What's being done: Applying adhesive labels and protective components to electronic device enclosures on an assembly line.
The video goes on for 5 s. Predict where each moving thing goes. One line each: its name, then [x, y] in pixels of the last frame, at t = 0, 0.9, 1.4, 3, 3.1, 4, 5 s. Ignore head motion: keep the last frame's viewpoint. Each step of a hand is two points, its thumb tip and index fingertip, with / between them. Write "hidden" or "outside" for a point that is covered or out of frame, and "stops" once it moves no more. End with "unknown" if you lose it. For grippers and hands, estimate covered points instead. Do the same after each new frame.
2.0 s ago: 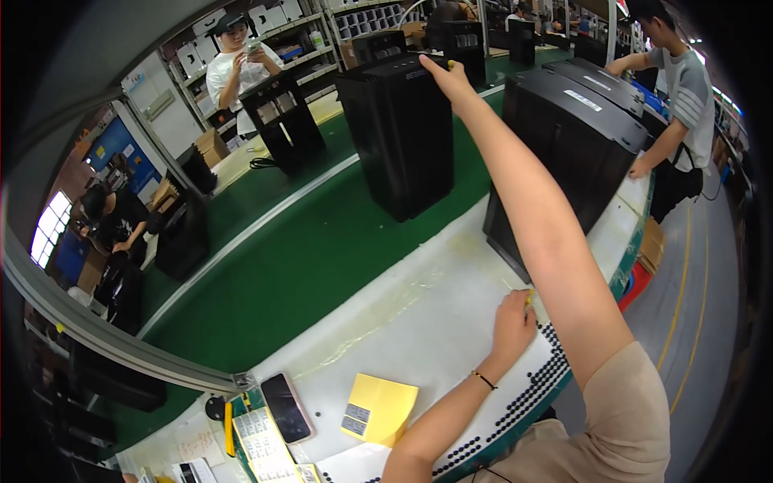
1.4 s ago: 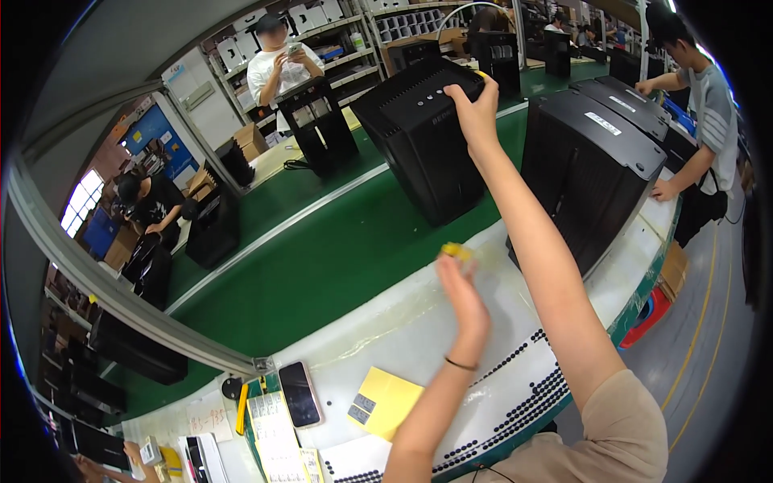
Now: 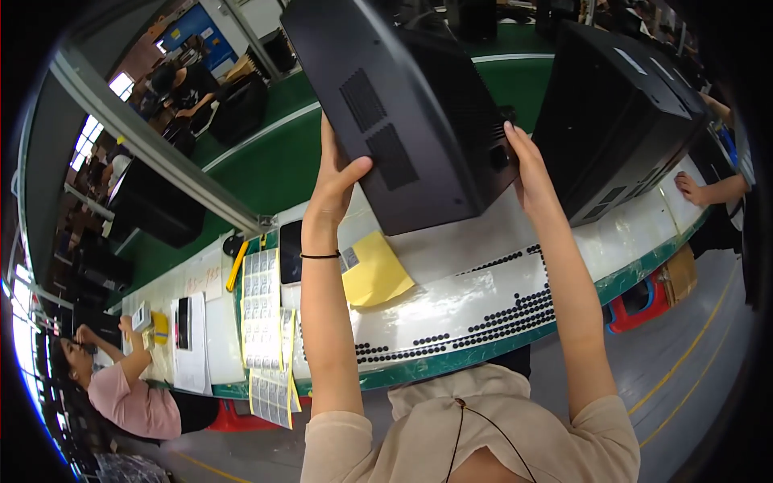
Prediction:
black dehumidifier enclosure: [405, 121] [481, 174] [477, 165] [462, 208] [455, 214] hidden [456, 161]
silver product label: [343, 262] [343, 262] [353, 282] [483, 151] [475, 163] [489, 215] [431, 47]
yellow label backing sheet: [373, 272] [373, 272] [373, 302] hidden hidden hidden [375, 258]
left hand: [372, 162]/[333, 108] [345, 258]/[322, 230] [351, 285]/[345, 283] [407, 312]/[304, 212] [408, 333]/[305, 251] unknown
right hand: [511, 124]/[498, 126] [572, 183]/[578, 168] [380, 293]/[366, 281] [473, 91]/[444, 11] [473, 112]/[442, 21] [493, 195]/[487, 98] [544, 248]/[542, 241]

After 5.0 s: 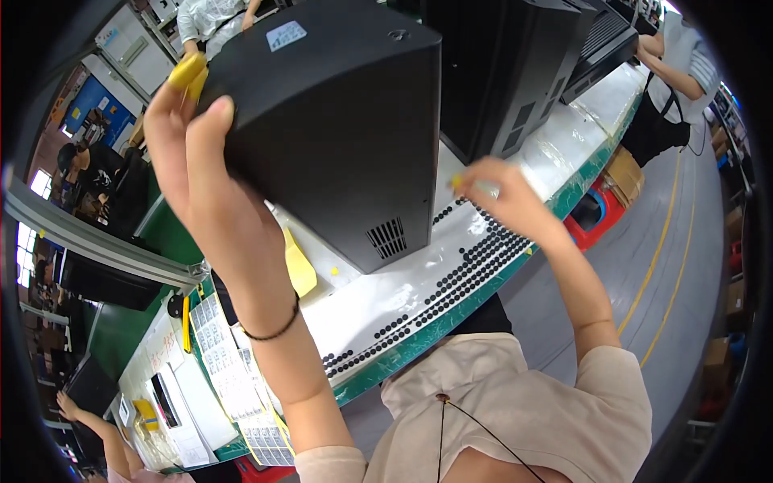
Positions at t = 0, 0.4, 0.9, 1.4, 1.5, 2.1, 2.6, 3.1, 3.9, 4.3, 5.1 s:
round black rubber foot pad: hidden hidden hidden hidden hidden hidden [252, 105] [255, 122] [250, 128] stops
round black rubber foot pad: hidden hidden hidden hidden hidden hidden hidden hidden [410, 54] [417, 35] [418, 37]
round black rubber foot pad: hidden hidden hidden hidden hidden hidden hidden hidden [438, 29] [463, 15] outside
left hand: [210, 107]/[191, 71] [329, 271]/[308, 251] [447, 265]/[455, 254] [476, 257]/[478, 242] [477, 256]/[479, 241] [314, 240]/[273, 251] [240, 107]/[216, 58] [254, 166]/[247, 141] [324, 320]/[323, 308] [380, 340]/[377, 331] [359, 322]/[347, 318]
right hand: [469, 192]/[465, 186] [471, 260]/[467, 255] [474, 259]/[474, 249] [488, 229]/[491, 221] [487, 230]/[490, 223] [486, 223]/[489, 216] [470, 220]/[474, 213] [488, 158]/[498, 148] [434, 49]/[443, 20] [464, 23]/[470, 10] outside

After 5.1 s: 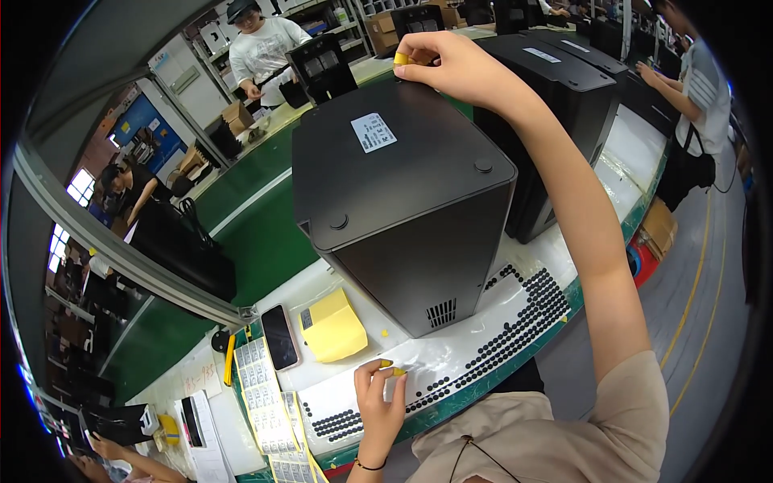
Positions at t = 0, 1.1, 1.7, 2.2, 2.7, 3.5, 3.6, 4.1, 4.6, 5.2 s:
black dehumidifier enclosure: [405, 205] [405, 205] [401, 209] [422, 211] [430, 202] [444, 200] [440, 203] [414, 224] stops
round black rubber foot pad: [402, 369] [312, 107] [317, 110] hidden hidden hidden hidden hidden hidden hidden
left hand: [403, 379]/[393, 374] [307, 111]/[296, 110] [309, 112]/[303, 106] [275, 206]/[268, 183] [246, 332]/[244, 330] [245, 330]/[245, 322] [245, 329]/[244, 322] [264, 333]/[246, 326] [411, 376]/[377, 354] [460, 356]/[438, 348]
right hand: [401, 72]/[407, 69] [426, 80]/[417, 85] [425, 82]/[416, 84] [460, 78]/[440, 64] [533, 163]/[528, 139] [538, 190]/[539, 169] [537, 193]/[536, 171] [576, 252]/[570, 238] [422, 370]/[414, 362] [468, 356]/[471, 347]

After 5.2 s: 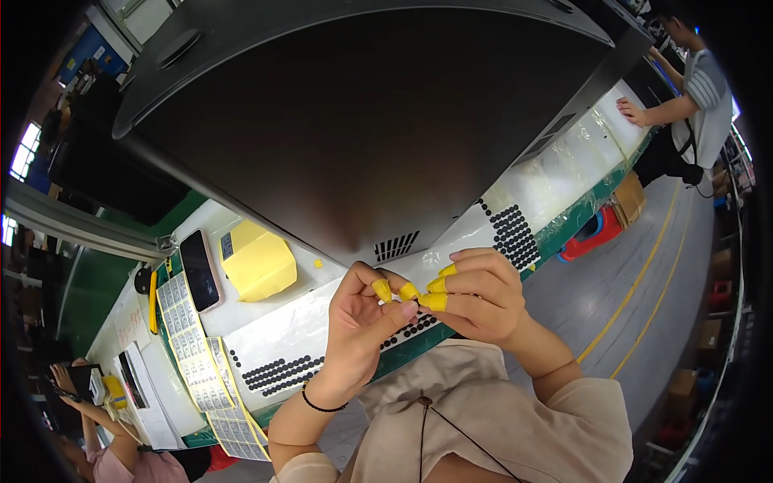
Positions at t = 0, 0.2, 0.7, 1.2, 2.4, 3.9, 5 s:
black dehumidifier enclosure: [362, 121] [362, 121] [362, 121] [379, 114] [415, 115] [363, 140] [363, 140]
small black screw-hole plug: [417, 302] [421, 295] [457, 219] [467, 210] hidden [461, 214] [461, 214]
small black screw-hole plug: hidden hidden hidden hidden hidden [401, 311] [437, 280]
left hand: [414, 308]/[384, 296] [418, 303]/[391, 296] [356, 302]/[337, 293] [217, 176]/[213, 160] [167, 270]/[164, 267] [399, 318]/[398, 305] [410, 303]/[402, 291]
right hand: [423, 307]/[430, 299] [430, 299]/[439, 294] [461, 228]/[477, 225] [469, 222]/[492, 203] [489, 212]/[496, 178] [409, 315]/[411, 305] [441, 282]/[454, 277]

